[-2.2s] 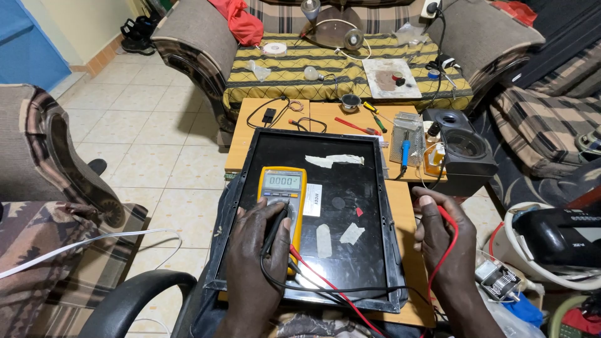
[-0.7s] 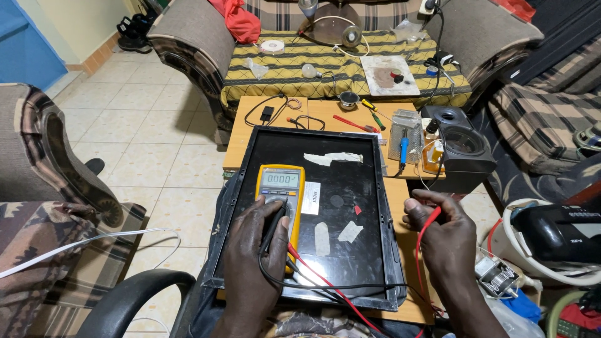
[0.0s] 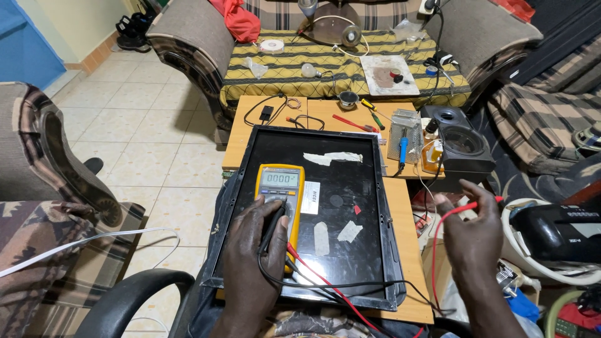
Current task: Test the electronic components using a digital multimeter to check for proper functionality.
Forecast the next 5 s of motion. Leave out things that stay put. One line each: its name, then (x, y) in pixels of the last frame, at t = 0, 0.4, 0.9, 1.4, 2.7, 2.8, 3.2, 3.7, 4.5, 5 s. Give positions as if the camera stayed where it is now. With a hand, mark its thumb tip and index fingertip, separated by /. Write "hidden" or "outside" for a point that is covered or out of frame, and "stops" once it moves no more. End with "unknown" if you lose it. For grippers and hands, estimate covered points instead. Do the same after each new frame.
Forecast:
red test probe: (477, 204) (400, 220) (403, 215) (413, 213) (355, 228) (359, 219) (336, 233) (367, 228) (360, 252) (362, 241)
black test probe: (272, 226) (265, 208) (249, 207) (256, 207) (269, 212) stops
left hand: (283, 221)/(279, 203) (305, 229)/(283, 200) (283, 244)/(276, 215) (293, 241)/(286, 224) (296, 236)/(289, 225) (296, 236)/(288, 227) (293, 236)/(289, 229) (297, 236)/(288, 223) (294, 236)/(288, 230) (293, 235)/(288, 234)
right hand: (440, 199)/(460, 185) (368, 218)/(382, 196) (377, 222)/(383, 195) (388, 219)/(387, 202) (332, 230)/(318, 222) (336, 222)/(325, 216) (320, 234)/(303, 210) (345, 230)/(334, 227) (327, 258)/(317, 263) (329, 234)/(321, 244)

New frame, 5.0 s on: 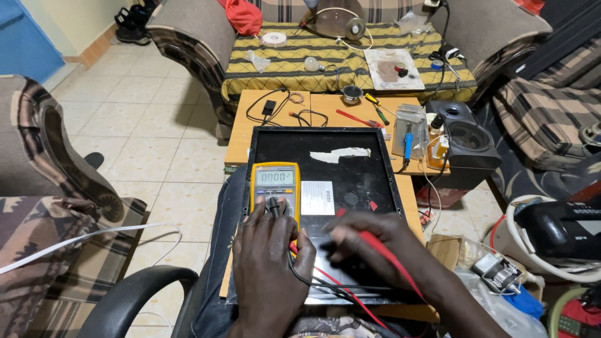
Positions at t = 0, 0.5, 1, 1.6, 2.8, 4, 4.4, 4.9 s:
yellow digital multimeter: (275, 203) (275, 204) (276, 205) (276, 204) (276, 204) (273, 215) stops
red test probe: (371, 240) (388, 238) (371, 248) (432, 202) (419, 214) (405, 200) stops
black test probe: (275, 208) (275, 208) (275, 208) (275, 208) (275, 209) (351, 212) (349, 216) (353, 218)
left hand: (300, 233)/(295, 233) (300, 235)/(295, 234) (301, 235)/(294, 235) (302, 232)/(296, 232) (302, 235)/(297, 228) (366, 208)/(365, 200) (365, 212)/(363, 203) (367, 216)/(369, 205)
right hand: (337, 233)/(328, 243) (363, 236)/(353, 223) (356, 250)/(338, 239) (424, 196)/(419, 186) (407, 204)/(392, 189) (394, 196)/(385, 195) stops

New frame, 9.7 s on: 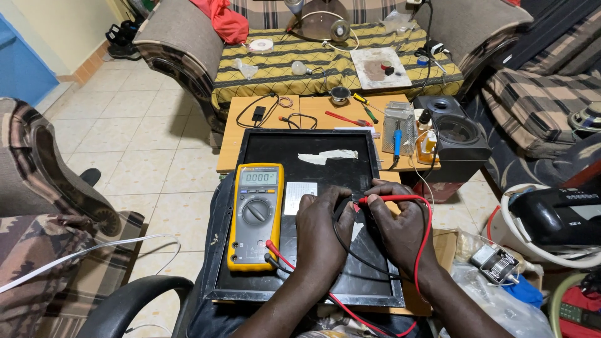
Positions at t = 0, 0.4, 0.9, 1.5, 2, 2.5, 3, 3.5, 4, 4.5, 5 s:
red test probe: (384, 198) (384, 199) (384, 199) (389, 198) (391, 197) (387, 209) (345, 243) (349, 237) stops
black test probe: (341, 207) (341, 208) (341, 208) (336, 207) (321, 236) (264, 238) (267, 239) (268, 246) (267, 244) stops
left hand: (350, 206)/(353, 196) (350, 206)/(354, 198) (350, 206)/(353, 196) (346, 203)/(346, 195) (332, 223)/(327, 196) (272, 226)/(267, 205) (275, 227)/(270, 204) (275, 230)/(272, 208) (278, 228)/(271, 206) stops
right hand: (372, 196)/(367, 197) (373, 197)/(367, 198) (372, 197)/(367, 198) (378, 196)/(371, 199) (379, 197)/(371, 200) (372, 206)/(365, 205) (340, 245)/(318, 225) (342, 240)/(321, 224) (335, 233)/(326, 231) stops

